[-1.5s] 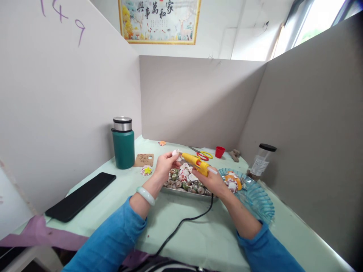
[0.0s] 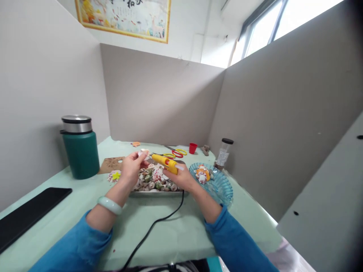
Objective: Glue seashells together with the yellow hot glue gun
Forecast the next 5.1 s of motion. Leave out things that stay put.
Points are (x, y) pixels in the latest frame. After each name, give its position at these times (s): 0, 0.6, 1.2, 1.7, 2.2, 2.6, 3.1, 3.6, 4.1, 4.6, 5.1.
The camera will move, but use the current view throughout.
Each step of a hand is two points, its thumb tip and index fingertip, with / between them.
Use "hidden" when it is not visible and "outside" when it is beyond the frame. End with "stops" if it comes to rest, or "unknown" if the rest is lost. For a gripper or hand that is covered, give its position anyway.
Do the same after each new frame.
yellow hot glue gun: (166, 162) (166, 163) (165, 162) (166, 161) (167, 161) (167, 161) (163, 174) (164, 180) stops
white seashell craft piece: (143, 153) (143, 153) (146, 154) (146, 154) (147, 155) (145, 153) (150, 156) (157, 163) (160, 164) stops
left hand: (150, 153)/(147, 154) (150, 152)/(147, 155) (153, 154)/(149, 158) (153, 153)/(149, 157) (154, 154)/(150, 159) (151, 153)/(147, 156) (155, 155)/(152, 157) (163, 160)/(159, 163) stops
right hand: (164, 171)/(165, 171) (164, 171)/(165, 171) (165, 170)/(166, 170) (165, 169)/(166, 169) (165, 169)/(166, 170) (166, 169)/(167, 170) (163, 178)/(165, 176) (165, 167)/(165, 171) (167, 165)/(169, 173) stops

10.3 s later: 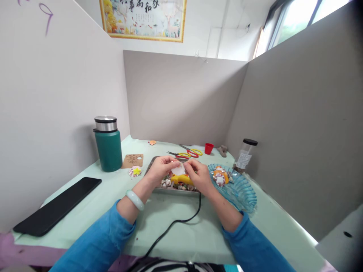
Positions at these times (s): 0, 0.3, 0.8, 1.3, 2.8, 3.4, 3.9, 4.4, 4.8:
yellow hot glue gun: (183, 178) (183, 178) (183, 178) (183, 178) (183, 178) (183, 178) (181, 177) (188, 154) (196, 151)
white seashell craft piece: (179, 168) (181, 166) (184, 163) (182, 161) (181, 165) (180, 166) (171, 160) (166, 156) (166, 153)
left hand: (181, 163)/(178, 165) (182, 162)/(181, 163) (183, 165)/(182, 162) (180, 161)/(181, 162) (181, 161)/(181, 165) (181, 161)/(181, 165) (174, 156)/(172, 158) (171, 153)/(168, 153) (171, 153)/(170, 152)
right hand: (185, 164)/(186, 171) (187, 162)/(188, 169) (191, 159)/(190, 166) (188, 161)/(187, 168) (187, 164)/(187, 170) (186, 164)/(187, 173) (180, 184)/(186, 177) (189, 158)/(189, 160) (191, 163)/(189, 161)

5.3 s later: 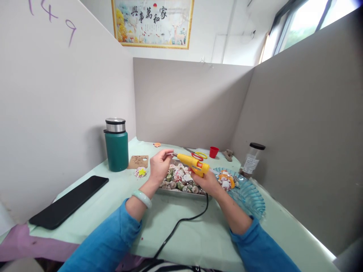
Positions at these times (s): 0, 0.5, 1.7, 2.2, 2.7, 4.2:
yellow hot glue gun: (194, 163) (194, 163) (187, 167) (185, 169) (190, 165) (189, 181)
white seashell craft piece: (171, 154) (171, 153) (171, 155) (171, 156) (171, 155) (187, 163)
left hand: (173, 155)/(174, 151) (176, 154)/(174, 153) (174, 156)/(173, 160) (173, 157)/(172, 160) (176, 156)/(176, 158) (187, 161)/(185, 160)
right hand: (192, 174)/(188, 172) (193, 173)/(189, 172) (191, 177)/(187, 170) (190, 177)/(186, 169) (192, 175)/(190, 171) (192, 164)/(192, 170)

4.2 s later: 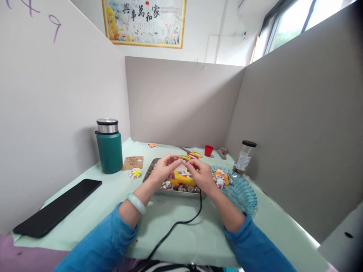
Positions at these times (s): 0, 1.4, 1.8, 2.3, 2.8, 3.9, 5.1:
left hand: (181, 160)/(180, 159) (179, 160)/(181, 166) stops

